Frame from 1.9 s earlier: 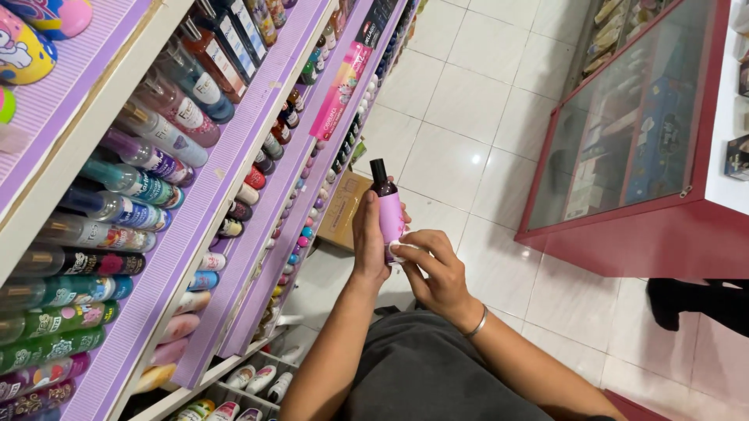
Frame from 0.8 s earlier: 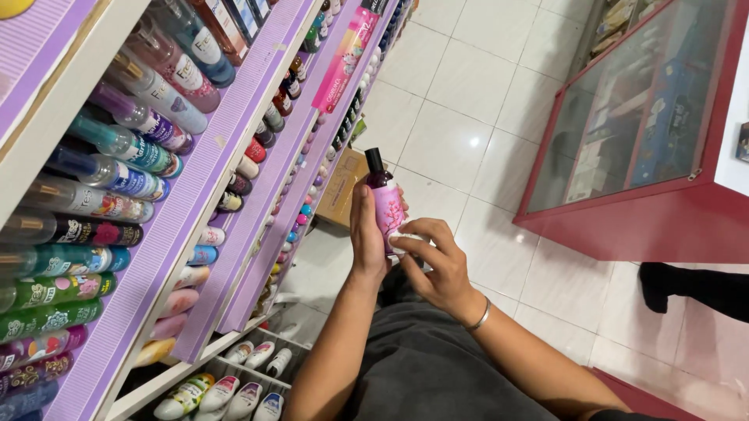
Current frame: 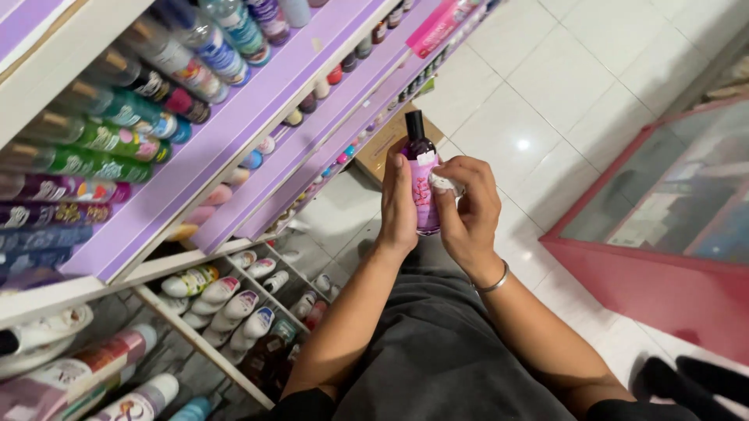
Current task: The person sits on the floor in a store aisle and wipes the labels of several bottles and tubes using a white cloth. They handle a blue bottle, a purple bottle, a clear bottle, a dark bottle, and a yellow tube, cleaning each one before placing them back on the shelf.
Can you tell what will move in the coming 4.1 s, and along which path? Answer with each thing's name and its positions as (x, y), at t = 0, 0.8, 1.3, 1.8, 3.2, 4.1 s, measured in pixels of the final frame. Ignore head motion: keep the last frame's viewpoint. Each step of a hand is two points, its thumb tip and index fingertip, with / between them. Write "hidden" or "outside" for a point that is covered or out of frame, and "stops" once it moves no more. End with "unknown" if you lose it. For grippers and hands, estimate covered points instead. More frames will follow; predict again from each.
purple bottle with black cap: (423, 181) (354, 161) (320, 135) (300, 121) hidden hidden
small white cloth: (442, 185) (395, 152) (342, 133) (310, 119) (322, 107) hidden
left hand: (400, 156)/(419, 135) (375, 158)/(337, 139) (338, 138)/(297, 112) (301, 138)/(288, 125) (305, 121)/(291, 115) (332, 107)/(329, 95)
right hand: (439, 182)/(436, 170) (382, 165)/(367, 147) (334, 146)/(328, 132) (298, 132)/(299, 115) (314, 112)/(309, 105) (337, 62)/(341, 64)

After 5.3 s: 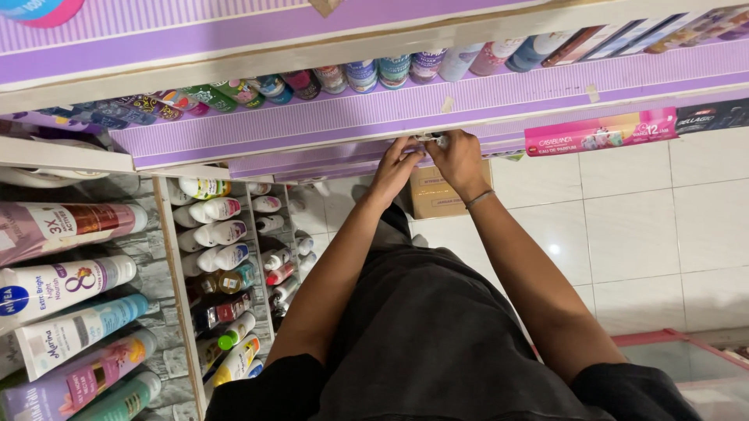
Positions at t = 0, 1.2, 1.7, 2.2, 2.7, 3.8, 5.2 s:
small white cloth: (440, 141) (523, 206) (537, 239) (507, 229) (496, 245) (500, 252) (461, 249)
clear bottle with pale label and black cap: (426, 139) (490, 193) (516, 211) (485, 215) (461, 226) (466, 241) (470, 225)
left hand: (421, 154)/(414, 125) (507, 217)/(499, 192) (521, 247)/(526, 216) (481, 246)/(490, 228) (459, 243)/(463, 223) (472, 265)/(481, 253) (480, 210)/(485, 222)
right hand: (434, 145)/(439, 139) (536, 206)/(532, 202) (514, 224)/(560, 203) (499, 231)/(509, 223) (497, 235)/(502, 224) (496, 243)/(502, 232) (449, 244)/(456, 232)

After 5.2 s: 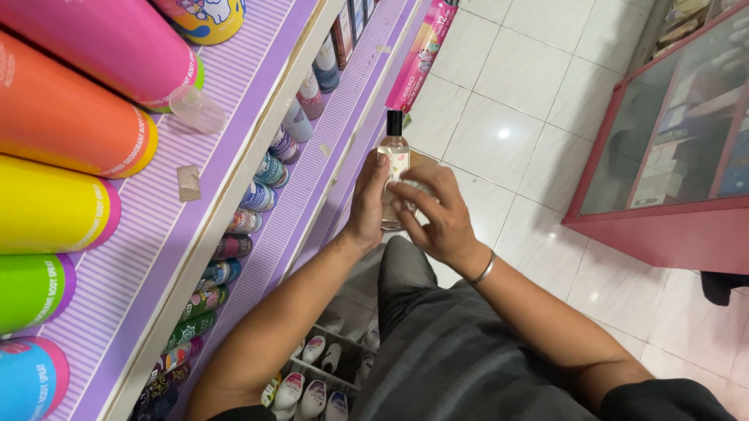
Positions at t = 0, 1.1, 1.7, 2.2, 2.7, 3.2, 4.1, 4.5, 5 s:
small white cloth: (405, 192) (396, 203) (392, 209) (392, 220) (393, 212) (391, 211) (400, 213) (421, 181) (419, 181)
clear bottle with pale label and black cap: (393, 171) (389, 169) (393, 169) (397, 175) (397, 175) (392, 174) (402, 177) (408, 184) (413, 178)
left hand: (384, 155)/(404, 156) (374, 147)/(392, 158) (388, 151)/(392, 138) (381, 151)/(397, 143) (381, 155)/(399, 143) (371, 153)/(398, 144) (386, 147)/(404, 141) (390, 152)/(411, 143) (388, 149)/(413, 138)
right hand: (395, 198)/(388, 185) (396, 207)/(391, 198) (394, 212)/(387, 209) (394, 225)/(389, 218) (393, 215)/(387, 213) (391, 220)/(384, 216) (397, 219)/(393, 210) (422, 186)/(416, 176) (424, 184)/(415, 176)

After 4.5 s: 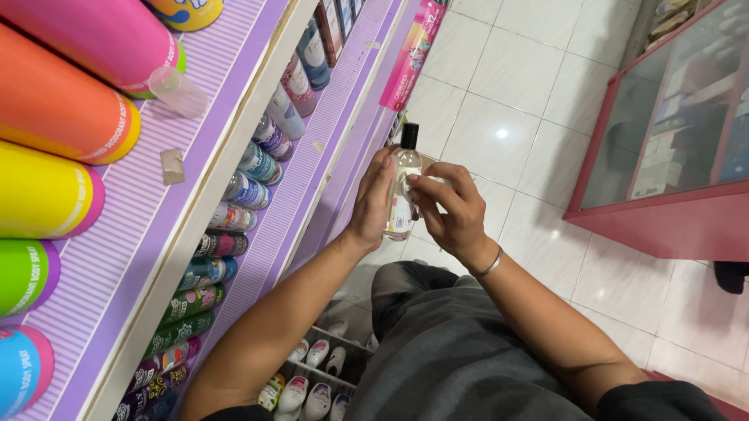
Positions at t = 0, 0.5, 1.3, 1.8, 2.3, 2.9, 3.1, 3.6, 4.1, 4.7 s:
small white cloth: (414, 182) (412, 183) (397, 211) (393, 223) (397, 223) (399, 234) (427, 188) (497, 143) (487, 184) (447, 197)
clear bottle with pale label and black cap: (403, 187) (406, 181) (396, 177) (395, 178) (405, 183) (403, 185) (415, 185) (452, 139) (441, 148) (455, 216)
left hand: (382, 156)/(402, 147) (380, 154)/(405, 142) (371, 153)/(395, 145) (374, 151)/(388, 140) (387, 158)/(403, 149) (383, 154)/(402, 141) (415, 155)/(418, 138) (433, 117)/(435, 96) (416, 143)/(417, 124) (427, 210)/(411, 183)
right hand: (416, 187)/(409, 178) (417, 186)/(408, 178) (399, 218)/(392, 215) (401, 230)/(392, 228) (409, 225)/(397, 225) (409, 239)/(400, 235) (424, 196)/(416, 188) (500, 140)/(495, 133) (495, 189)/(484, 185) (453, 206)/(445, 204)

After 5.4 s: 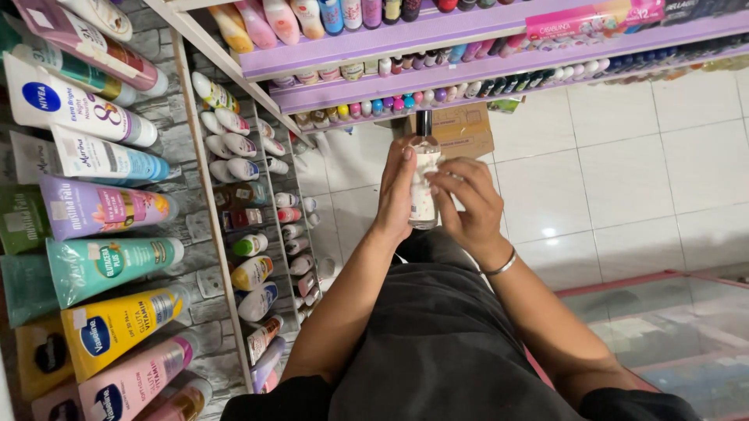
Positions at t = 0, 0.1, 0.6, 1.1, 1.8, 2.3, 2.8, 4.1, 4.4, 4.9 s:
small white cloth: (431, 177) (439, 154) (425, 162) (424, 165) (426, 170) (493, 116) (493, 50) hidden hidden hidden
clear bottle with pale label and black cap: (424, 178) (429, 180) (417, 189) (420, 195) (411, 163) (454, 77) (480, 26) hidden hidden hidden
left hand: (405, 149)/(418, 138) (416, 159)/(429, 136) (392, 160)/(411, 148) (400, 165)/(421, 150) (387, 134)/(404, 123) (464, 69)/(448, 44) (493, 34)/(478, 7) (452, 38)/(445, 17) (453, 36)/(445, 17) (457, 32)/(443, 10)
right hand: (433, 182)/(429, 176) (445, 165)/(438, 158) (427, 180)/(418, 175) (433, 173)/(421, 166) (425, 194)/(418, 187) (510, 113)/(491, 105) (478, 43)/(479, 36) (456, 15)/(464, 16) (452, 21)/(457, 23) (449, 28)/(449, 34)

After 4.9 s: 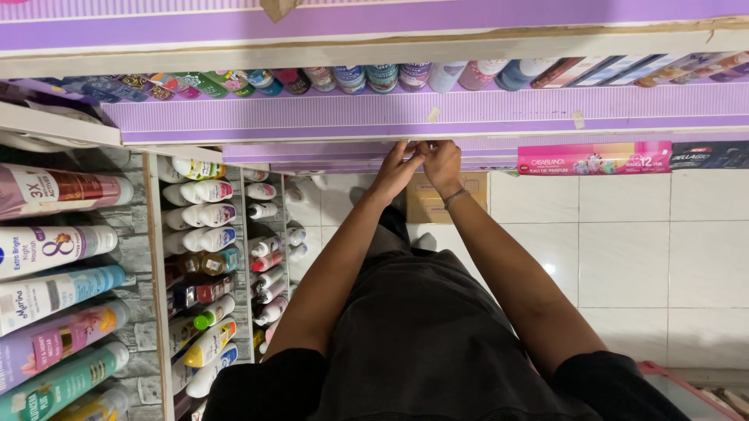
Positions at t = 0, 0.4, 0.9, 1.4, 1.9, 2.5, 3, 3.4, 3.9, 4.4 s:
small white cloth: hidden hidden hidden hidden hidden (485, 175) (444, 216) (390, 230) (300, 272) (305, 294)
dark bottle with silver top: hidden hidden hidden hidden hidden (468, 164) (409, 210) (368, 248) (308, 296) (301, 322)
left hand: (424, 158)/(415, 130) (420, 161)/(416, 135) (434, 163)/(434, 144) (450, 159)/(447, 127) (453, 160)/(458, 122) (456, 186)/(458, 140) (423, 225)/(410, 207) (386, 261)/(368, 243) (325, 302)/(313, 287) (321, 327)/(307, 312)
right hand: (420, 144)/(422, 147) (424, 149)/(427, 146) (466, 134)/(480, 133) (461, 130)/(467, 140) (459, 137)/(484, 134) (457, 174)/(473, 144) (450, 211)/(450, 190) (383, 226)/(371, 221) (304, 277)/(294, 269) (304, 301)/(306, 290)

